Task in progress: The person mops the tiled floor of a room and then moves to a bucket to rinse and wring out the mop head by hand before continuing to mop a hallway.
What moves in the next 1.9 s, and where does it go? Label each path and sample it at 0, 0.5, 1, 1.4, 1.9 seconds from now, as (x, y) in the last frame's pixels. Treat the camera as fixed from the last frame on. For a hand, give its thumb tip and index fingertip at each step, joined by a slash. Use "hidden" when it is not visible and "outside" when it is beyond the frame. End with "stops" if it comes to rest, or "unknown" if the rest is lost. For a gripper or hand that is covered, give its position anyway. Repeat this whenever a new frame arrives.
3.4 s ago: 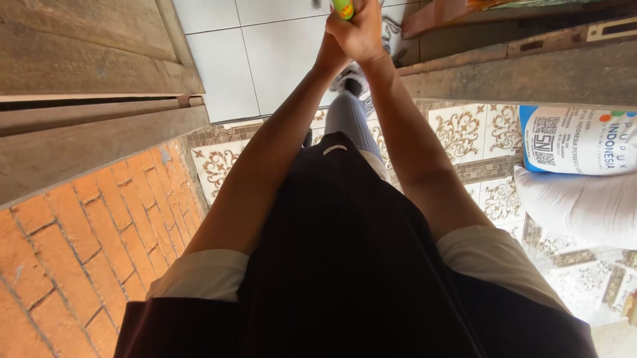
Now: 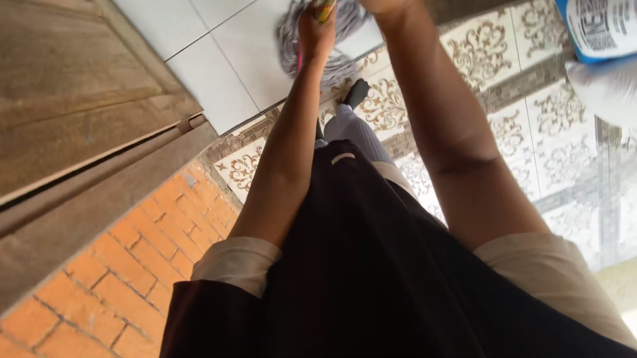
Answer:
string mop with pink head and green floral handle: (318, 30) (268, 72) (350, 24) outside outside
left hand: (331, 8)/(325, 9) (283, 51)/(282, 52) (368, 6)/(364, 7) outside outside

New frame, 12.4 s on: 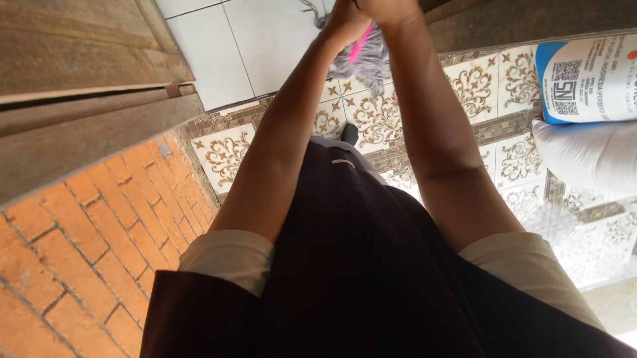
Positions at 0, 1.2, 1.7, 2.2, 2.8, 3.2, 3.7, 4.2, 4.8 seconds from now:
string mop with pink head and green floral handle: (360, 35) (315, 70) (218, 95) (215, 78) outside (360, 11) (314, 95) (369, 126) (373, 208)
left hand: (375, 7)/(369, 14) (344, 39)/(337, 47) (252, 61)/(250, 63) (240, 51)/(235, 52) outside (373, 17)/(367, 13) (336, 74)/(332, 61) (407, 117)/(397, 115) (437, 232)/(428, 227)

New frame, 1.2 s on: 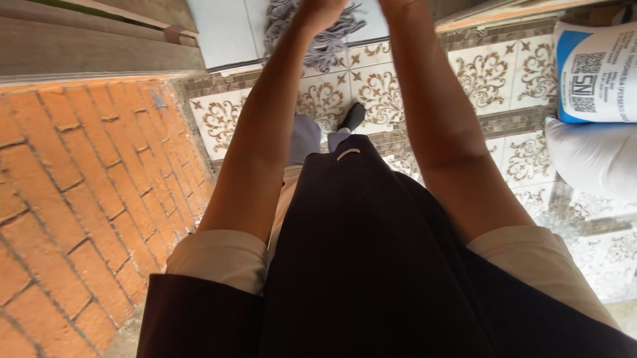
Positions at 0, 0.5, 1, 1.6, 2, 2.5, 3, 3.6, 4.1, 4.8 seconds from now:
string mop with pink head and green floral handle: (317, 25) (212, 38) outside outside outside (308, 36) (364, 81) (361, 177) (356, 269) (329, 275)
left hand: outside/(342, 2) (251, 3)/(249, 8) outside outside outside (337, 26)/(334, 12) (405, 73)/(395, 72) (425, 206)/(416, 201) (414, 263)/(413, 254) (337, 279)/(327, 271)

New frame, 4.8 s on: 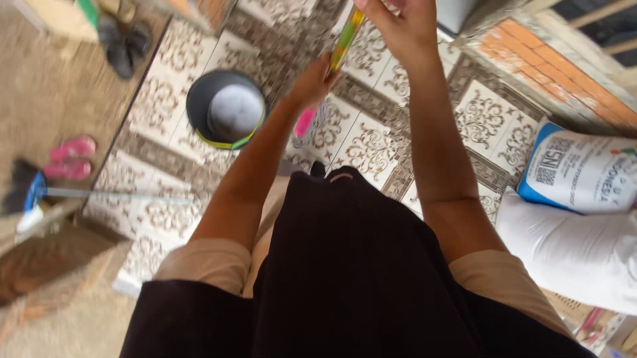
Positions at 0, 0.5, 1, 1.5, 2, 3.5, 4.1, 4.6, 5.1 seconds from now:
string mop with pink head and green floral handle: (333, 65) (261, 85) (193, 105) (226, 90) (216, 55) (235, 87) (242, 95) (240, 108) (248, 99)

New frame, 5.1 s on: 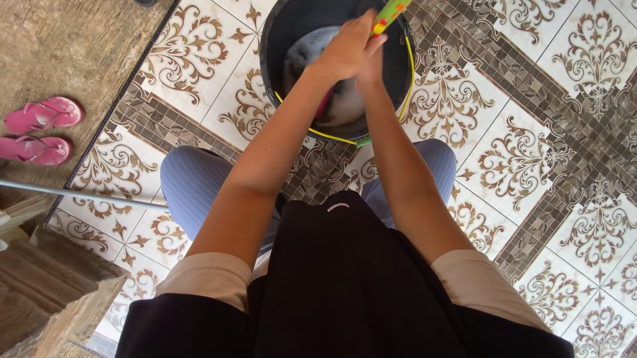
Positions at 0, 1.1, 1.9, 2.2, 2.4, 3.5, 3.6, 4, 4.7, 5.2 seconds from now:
string mop with pink head and green floral handle: (366, 42) (364, 35) (383, 29) (401, 13) (380, 31) (389, 15) (386, 17) (390, 63) (384, 122) (381, 128)
left hand: (383, 39)/(376, 21) (356, 26)/outside (378, 50)/(376, 22) (407, 23)/outside (381, 46)/(375, 31) (391, 30)/(387, 2) (387, 34)/(384, 11) (345, 86)/(339, 73) (333, 69)/(327, 71) (330, 57)/(317, 56)
right hand: (359, 36)/(358, 31) outside outside/(386, 10) outside outside/(388, 8) unknown

